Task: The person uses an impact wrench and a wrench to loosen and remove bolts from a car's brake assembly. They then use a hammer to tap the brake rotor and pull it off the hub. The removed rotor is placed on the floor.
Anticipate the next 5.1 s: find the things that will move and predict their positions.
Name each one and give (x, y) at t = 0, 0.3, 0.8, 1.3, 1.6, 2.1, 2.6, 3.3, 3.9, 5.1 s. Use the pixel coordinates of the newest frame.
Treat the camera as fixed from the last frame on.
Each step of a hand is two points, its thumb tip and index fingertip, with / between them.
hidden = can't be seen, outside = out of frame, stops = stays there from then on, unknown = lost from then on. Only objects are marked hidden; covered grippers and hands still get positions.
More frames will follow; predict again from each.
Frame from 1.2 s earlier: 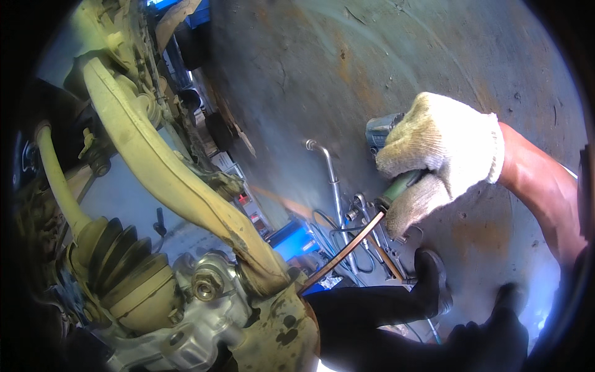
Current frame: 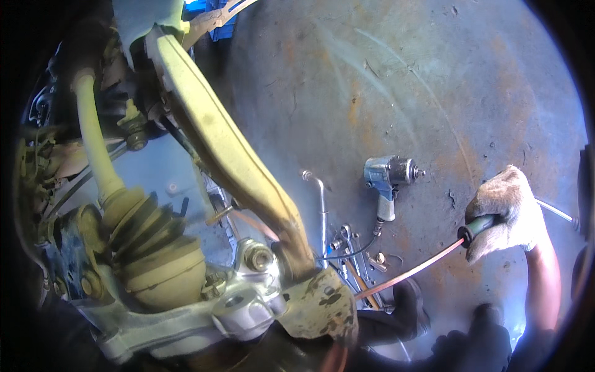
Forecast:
green-handled pry bar: (446, 252) (449, 249) (453, 268) (465, 253) (472, 214) (475, 240) (448, 244) (394, 263) (391, 256) (391, 256)
pneumatic impact wrench: (386, 177) (386, 177) (386, 177) (386, 177) (386, 177) (386, 177) (386, 177) (415, 155) (477, 185) (526, 146)
blue-green air hose: (349, 255) (349, 255) (349, 255) (349, 255) (349, 255) (349, 255) (349, 255) (350, 239) (375, 304) (359, 191)
brake rotor and steering knuckle assembly: (237, 321) (233, 324) (236, 334) (228, 334) (222, 308) (209, 267) (222, 312) stops
left hand: (217, 344)/(201, 335) (215, 345)/(199, 335) (209, 342)/(194, 331) (206, 342)/(192, 331) (203, 336)/(188, 326) (178, 281)/(159, 277) (355, 280)/(348, 261) (362, 283)/(358, 278) (355, 286)/(346, 276) (373, 307)/(368, 300)
right hand: (464, 274)/(476, 244) (463, 279)/(471, 248) (476, 298)/(471, 267) (489, 269)/(492, 221) (485, 276)/(494, 228) (463, 292)/(464, 275) (419, 296)/(420, 279) (401, 158)/(420, 154) (479, 180)/(471, 171) (498, 125)/(484, 114)

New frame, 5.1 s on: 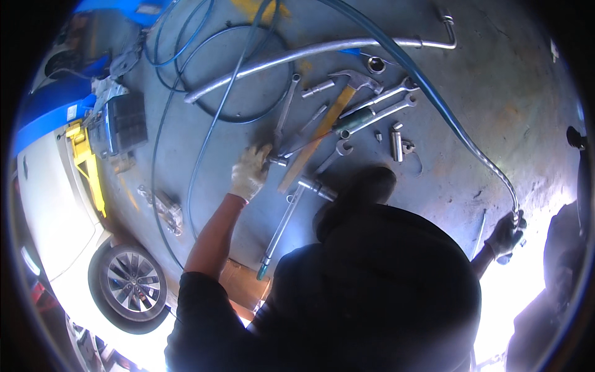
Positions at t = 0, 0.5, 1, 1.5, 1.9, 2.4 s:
pneumatic impact wrench: (509, 238) (508, 227) (503, 216) (506, 235) (508, 240) (505, 321)
blue-green air hose: (409, 70) (358, 107) (319, 153) (350, 124) (471, 136) (439, 152)
deep chrome socket: (397, 146) (397, 146) (386, 138) (365, 123) (395, 113) (419, 106)
left hand: (266, 163)/(267, 149) (326, 141)/(318, 131) (389, 170)/(391, 148) (392, 135)/(384, 116) (447, 88)/(429, 78) (427, 120)/(430, 110)
right hand: (520, 231)/(522, 224) (517, 225)/(517, 218) (509, 215)/(508, 197) (510, 225)/(515, 219) (512, 246)/(512, 240) (499, 321)/(501, 320)

